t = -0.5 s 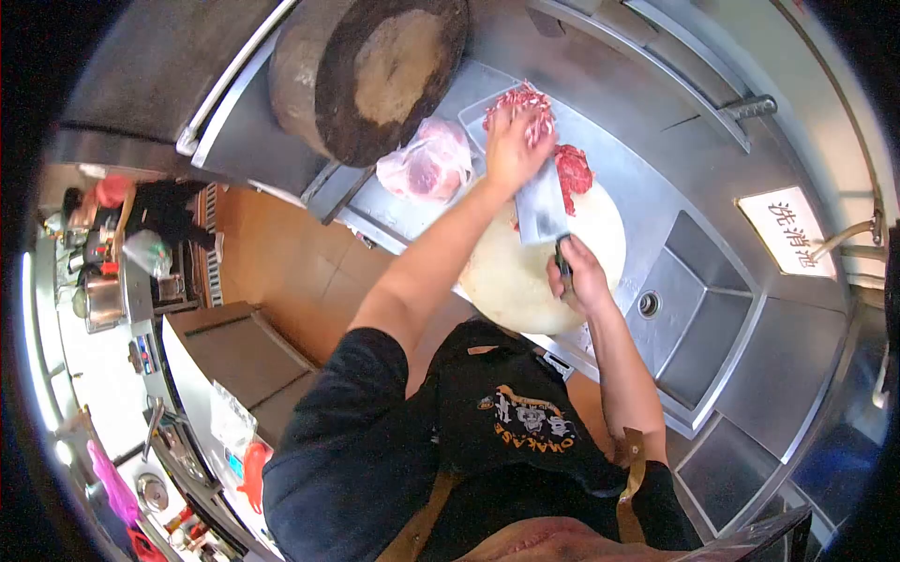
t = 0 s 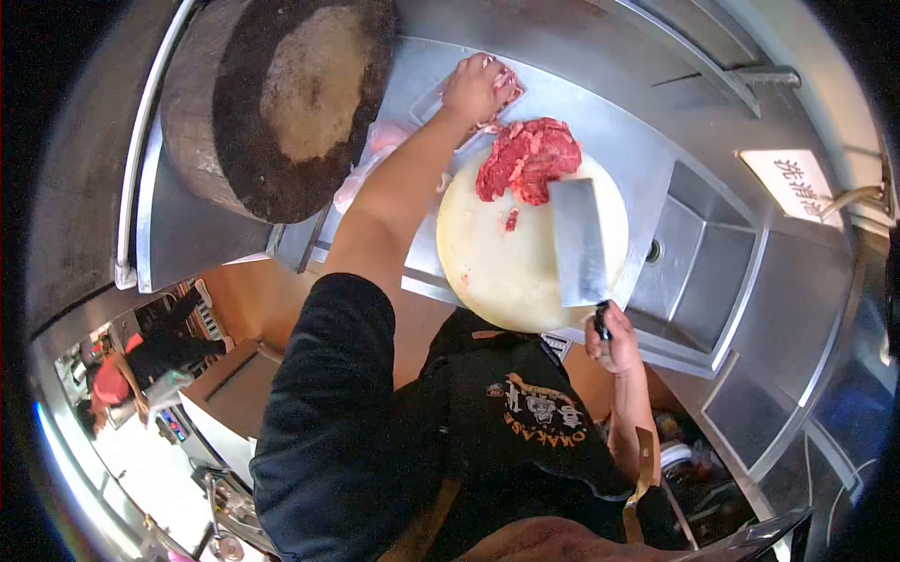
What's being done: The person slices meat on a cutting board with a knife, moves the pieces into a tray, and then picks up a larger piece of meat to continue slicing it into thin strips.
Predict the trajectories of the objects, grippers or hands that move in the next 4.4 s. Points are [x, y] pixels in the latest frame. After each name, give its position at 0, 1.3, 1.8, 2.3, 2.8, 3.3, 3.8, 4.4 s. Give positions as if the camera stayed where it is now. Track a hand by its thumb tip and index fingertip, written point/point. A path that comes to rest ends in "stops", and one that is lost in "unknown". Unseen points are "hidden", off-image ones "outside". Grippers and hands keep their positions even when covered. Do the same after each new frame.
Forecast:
steel cleaver with black handle: [581, 250] [613, 258] [608, 246] [603, 244] [605, 243] [521, 324] [660, 233] [618, 276]
large piece of red meat: [529, 159] [529, 159] [529, 159] [529, 159] [540, 165] [532, 206] [521, 278] [545, 253]
left hand: [510, 89]/[502, 69] [486, 90]/[469, 80] [491, 127]/[486, 122] [492, 101]/[493, 93] [531, 158]/[500, 134] [503, 161]/[479, 132] [485, 235]/[473, 207] [521, 232]/[491, 206]
right hand: [605, 309]/[594, 307] [618, 308]/[611, 301] [609, 298]/[605, 298] [599, 298]/[596, 292] [603, 298]/[599, 288] [563, 355]/[552, 330] [644, 272]/[651, 259] [629, 318]/[620, 318]

